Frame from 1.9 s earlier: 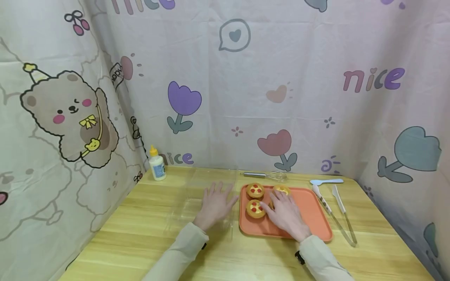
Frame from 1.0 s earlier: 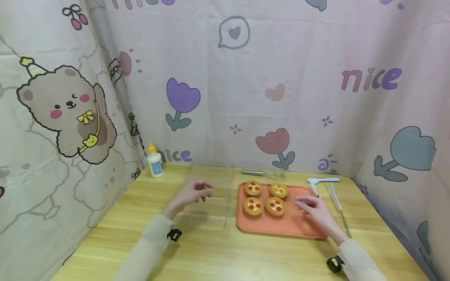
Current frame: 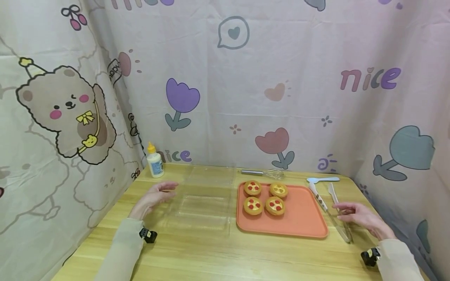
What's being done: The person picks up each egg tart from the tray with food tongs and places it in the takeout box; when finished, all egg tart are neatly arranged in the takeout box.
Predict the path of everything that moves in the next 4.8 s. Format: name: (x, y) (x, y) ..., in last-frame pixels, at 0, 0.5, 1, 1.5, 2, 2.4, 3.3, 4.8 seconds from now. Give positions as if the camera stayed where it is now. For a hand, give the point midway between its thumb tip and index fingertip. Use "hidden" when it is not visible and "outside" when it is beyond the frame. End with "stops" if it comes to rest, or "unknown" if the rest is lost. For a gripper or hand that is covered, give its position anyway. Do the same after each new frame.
white-tipped metal food tongs: (331, 210) (331, 210) (333, 208) (335, 201) (330, 199) (318, 199) (310, 208) (298, 201)
egg tart with red topping: (275, 206) (275, 206) (275, 206) (275, 206) (275, 206) (275, 206) (275, 206) (265, 193)
right hand: (334, 214) (334, 220) (334, 217) (337, 211) (331, 203) (321, 205) (313, 213) (303, 207)

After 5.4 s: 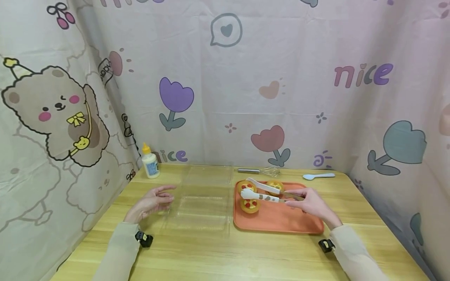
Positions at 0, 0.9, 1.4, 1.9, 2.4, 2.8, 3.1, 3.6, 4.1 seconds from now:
white-tipped metal food tongs: (279, 196) (264, 194) (259, 193) (251, 194) (247, 196) (243, 197) (238, 197) (232, 197) (224, 199)
egg tart with red topping: (245, 188) (231, 189) (227, 187) (220, 189) (216, 193) (213, 194) (208, 196) (202, 198) (197, 201)
right hand: (282, 200) (266, 198) (262, 197) (252, 197) (247, 199) (243, 201) (238, 201) (232, 201) (224, 201)

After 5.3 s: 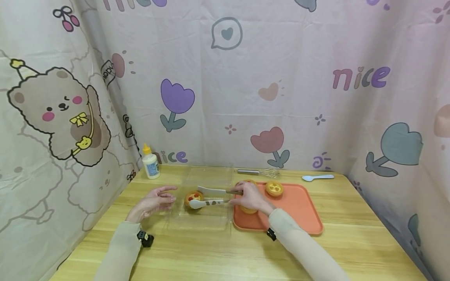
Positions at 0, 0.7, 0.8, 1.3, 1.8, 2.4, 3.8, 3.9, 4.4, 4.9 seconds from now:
white-tipped metal food tongs: (224, 197) (227, 198) (226, 198) (222, 197) (229, 196) (249, 190) (277, 198) (278, 200) (279, 203) (280, 205)
right hand: (224, 199) (227, 200) (226, 200) (222, 199) (229, 199) (249, 194) (280, 202) (281, 204) (282, 207) (283, 209)

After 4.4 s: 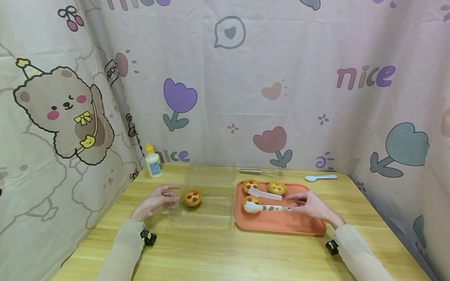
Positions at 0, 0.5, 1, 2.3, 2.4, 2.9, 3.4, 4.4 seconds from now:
white-tipped metal food tongs: (282, 203) (283, 205) (282, 204) (279, 194) (277, 194) (268, 195) (255, 198) (237, 203)
egg tart with red topping: (252, 205) (252, 203) (251, 203) (246, 189) (244, 190) (235, 192) (223, 198) (206, 207)
right hand: (285, 207) (286, 209) (285, 208) (281, 197) (279, 197) (270, 198) (257, 201) (238, 206)

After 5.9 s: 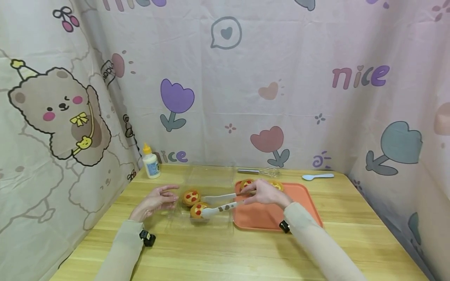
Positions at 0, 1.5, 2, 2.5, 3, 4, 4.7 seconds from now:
white-tipped metal food tongs: (236, 200) (235, 198) (248, 194) (259, 192) (271, 191) (294, 190) (302, 192)
right hand: (237, 202) (235, 200) (248, 196) (260, 194) (273, 195) (298, 194) (306, 196)

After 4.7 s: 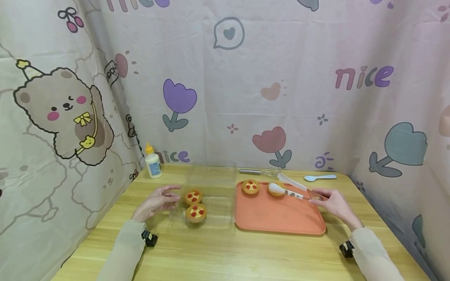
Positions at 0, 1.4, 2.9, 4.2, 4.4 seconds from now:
white-tipped metal food tongs: (304, 193) (303, 196) (292, 194) (273, 192) (269, 193)
egg tart with yellow topping: (276, 190) (276, 188) (264, 186) (243, 185) (240, 186)
right hand: (308, 197) (307, 200) (297, 198) (275, 197) (271, 196)

